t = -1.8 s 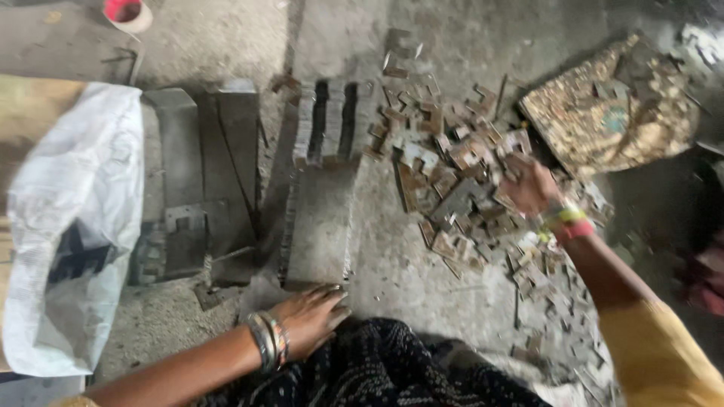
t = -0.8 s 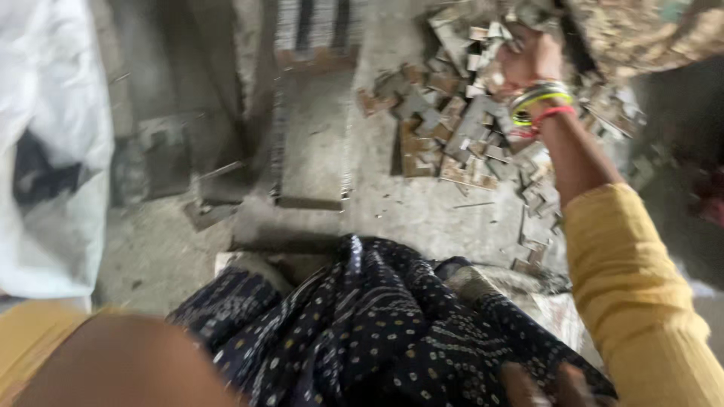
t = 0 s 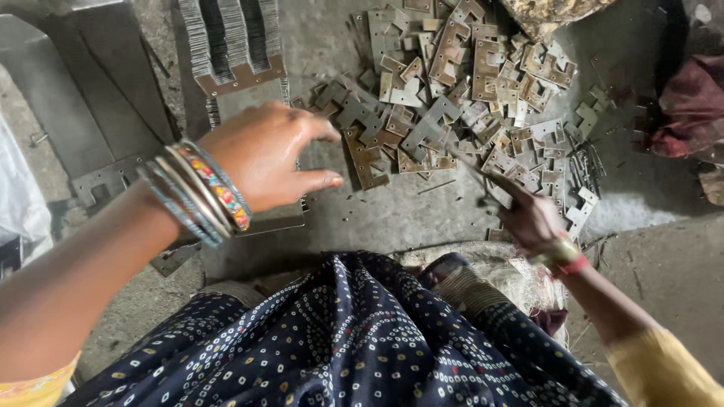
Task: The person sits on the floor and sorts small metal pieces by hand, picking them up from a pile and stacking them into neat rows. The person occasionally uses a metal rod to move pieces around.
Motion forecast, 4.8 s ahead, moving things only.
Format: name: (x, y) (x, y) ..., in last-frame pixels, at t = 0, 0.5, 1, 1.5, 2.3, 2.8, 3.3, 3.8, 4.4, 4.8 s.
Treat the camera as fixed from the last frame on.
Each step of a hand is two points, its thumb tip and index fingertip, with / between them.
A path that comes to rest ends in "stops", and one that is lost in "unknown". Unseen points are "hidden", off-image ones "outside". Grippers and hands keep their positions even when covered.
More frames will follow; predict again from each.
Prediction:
bent metal rod: (469, 167) (529, 210) (518, 15) (498, 157) (568, 114) stops
bunch of E-shaped metal plates: hidden hidden hidden hidden hidden (391, 128) (404, 125) (414, 126) (414, 113) (428, 131)
left hand: (333, 187)/(325, 145) (324, 224)/(319, 185) (330, 251)/(327, 212) (342, 235)/(340, 205) (364, 132)/(374, 115) (386, 120)/(387, 122) (412, 129)/(403, 111) (420, 114)/(397, 103) (414, 98)/(392, 99) (413, 106)/(410, 109)
right hand: (497, 203)/(491, 173) (570, 239)/(566, 217) (543, 75)/(549, 50) (555, 234)/(557, 202) (482, 177)/(503, 172) (475, 155)/(484, 148) (485, 119)/(488, 104) (497, 110)/(495, 96) (500, 90)/(508, 77) (494, 117)/(478, 96)

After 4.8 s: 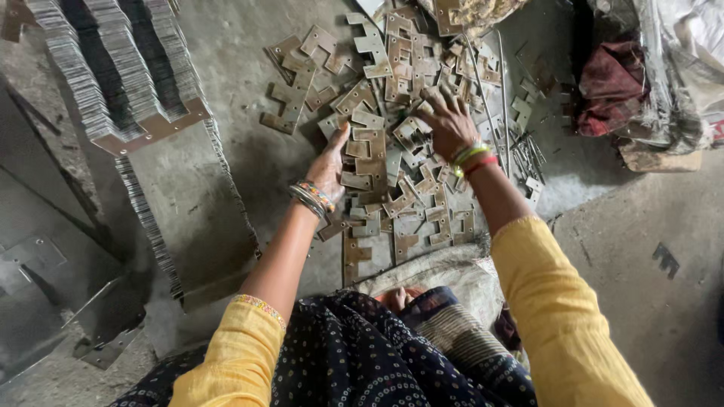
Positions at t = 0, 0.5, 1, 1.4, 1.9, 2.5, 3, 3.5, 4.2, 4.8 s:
bunch of E-shaped metal plates: (364, 153) (356, 144) (352, 150) (345, 149) (362, 167) (372, 164) (368, 167) (366, 182) (357, 179) (350, 182)
left hand: (343, 131)/(345, 131) (347, 120)/(343, 118) (348, 128)/(349, 121) (334, 122)/(344, 123) (343, 137)/(354, 137) (347, 131)/(350, 118) (359, 147)/(360, 142) (352, 151)/(369, 145) (343, 164)/(353, 147) (330, 148)/(344, 136)
right hand: (427, 130)/(408, 112) (427, 127)/(429, 102) (446, 116)/(442, 109) (413, 178)/(402, 156) (434, 169)/(449, 159) (444, 187)/(447, 170) (467, 163)/(468, 152) (449, 220)/(469, 184) (401, 225)/(419, 202) (405, 154)/(417, 131)

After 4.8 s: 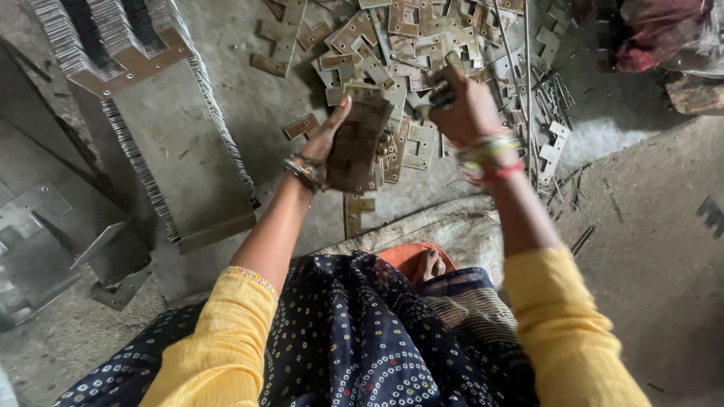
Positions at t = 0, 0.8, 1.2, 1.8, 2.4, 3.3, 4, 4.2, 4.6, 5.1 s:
bunch of E-shaped metal plates: (361, 140) (339, 134) (335, 132) (333, 131) (333, 131) (330, 123) (303, 126) (306, 124) (291, 124) (295, 116)
left hand: (339, 104)/(354, 91) (327, 106)/(300, 73) (331, 113)/(346, 114) (311, 108)/(320, 97) (315, 117)/(325, 98) (315, 101)/(326, 92) (272, 101)/(280, 94) (277, 101)/(290, 97) (272, 112)/(287, 103) (264, 99)/(282, 93)
right hand: (419, 109)/(432, 82) (400, 129)/(403, 109) (429, 152)/(422, 143) (382, 143)/(399, 125) (377, 153)/(404, 129) (377, 215)/(366, 211) (391, 177)/(387, 172) (387, 123)/(390, 109) (342, 102)/(366, 73) (392, 74)/(405, 46)

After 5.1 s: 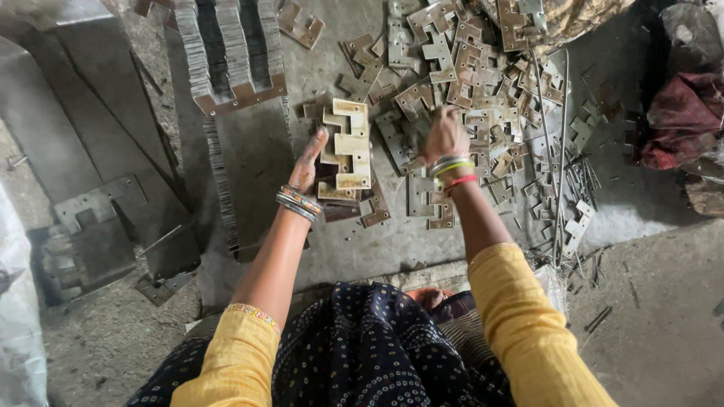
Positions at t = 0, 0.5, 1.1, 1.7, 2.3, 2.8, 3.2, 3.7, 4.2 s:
bunch of E-shaped metal plates: (344, 153) (346, 156) (342, 157) (331, 152) (333, 143) (331, 142) (284, 114) (242, 123) (228, 124)
left hand: (320, 135)/(335, 131) (321, 137)/(336, 135) (330, 140)/(341, 138) (321, 138)/(334, 133) (307, 137)/(306, 115) (300, 123)/(316, 115) (296, 128)/(295, 99) (235, 157)/(127, 70) (229, 153)/(155, 88)
right hand: (435, 127)/(450, 105) (459, 133)/(459, 123) (446, 144)/(445, 137) (403, 157)/(410, 148) (409, 180)/(430, 168) (397, 139)/(406, 131) (334, 135)/(356, 80) (283, 132)/(299, 79) (240, 143)/(272, 60)

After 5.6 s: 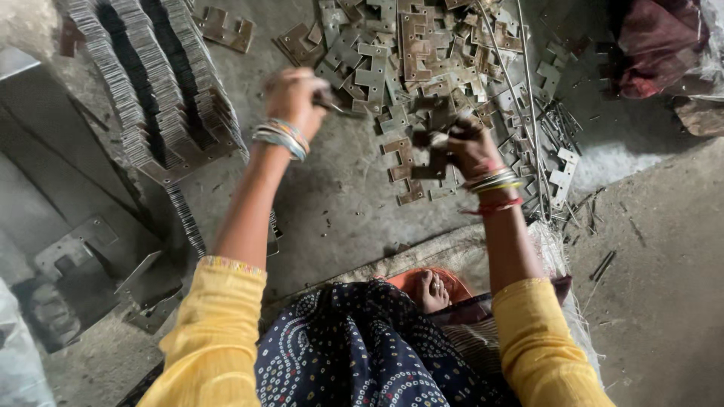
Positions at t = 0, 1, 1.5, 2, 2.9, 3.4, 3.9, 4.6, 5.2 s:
bunch of E-shaped metal plates: (334, 102) (339, 143) (329, 140) (338, 139) (337, 125) (327, 152) (319, 158) (319, 153) (319, 151)
left hand: (322, 111)/(321, 103) (345, 134)/(339, 124) (333, 125)/(325, 116) (331, 126)/(337, 122) (308, 120)/(316, 108) (314, 125)/(320, 121) (320, 136)/(318, 130) (290, 115)/(322, 119) (288, 132)/(292, 125)
right hand: (440, 140)/(441, 121) (417, 57)/(427, 56) (407, 64)/(431, 63) (376, 89)/(384, 61) (379, 131)/(373, 114) (371, 126)/(370, 98) (399, 97)/(403, 70) (389, 119)/(389, 90) (368, 114)/(354, 101)

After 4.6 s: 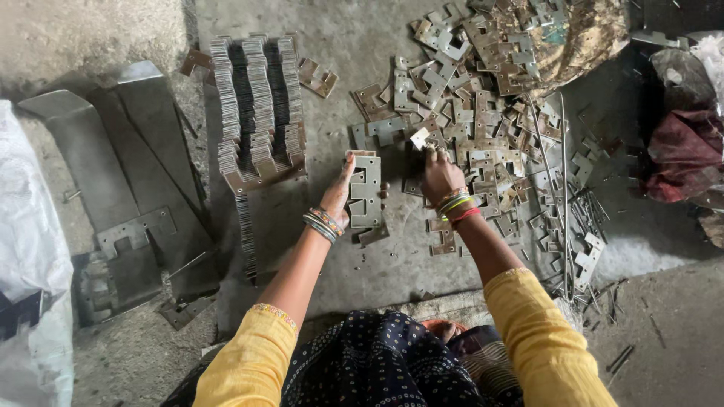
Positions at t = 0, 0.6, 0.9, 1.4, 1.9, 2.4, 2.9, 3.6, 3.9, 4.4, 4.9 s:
bunch of E-shaped metal plates: (365, 194) (360, 192) (358, 197) (347, 191) (345, 197) (346, 197) (352, 195) (353, 200) (352, 199) (343, 203) (341, 206)
rusty E-shaped metal plate: (317, 78) (317, 78) (317, 78) (317, 78) (317, 78) (317, 78) (317, 78) (317, 78) (317, 78) (317, 78) (340, 142)
left hand: (349, 157)/(374, 165) (337, 170)/(340, 165) (337, 168)/(342, 155) (316, 165)/(323, 154) (306, 166)/(317, 161) (336, 169)/(341, 167) (319, 151)/(358, 160) (330, 168)/(344, 168) (328, 162)/(347, 161) (307, 177)/(335, 161) (315, 183)/(323, 163)
right hand: (429, 175)/(434, 149) (414, 167)/(403, 154) (422, 160)/(420, 155) (393, 133)/(383, 113) (368, 150)/(385, 119) (385, 181)/(393, 159) (436, 166)/(452, 142) (429, 169)/(440, 144) (420, 152)/(416, 136) (354, 131)/(349, 108) (373, 185)/(368, 171)

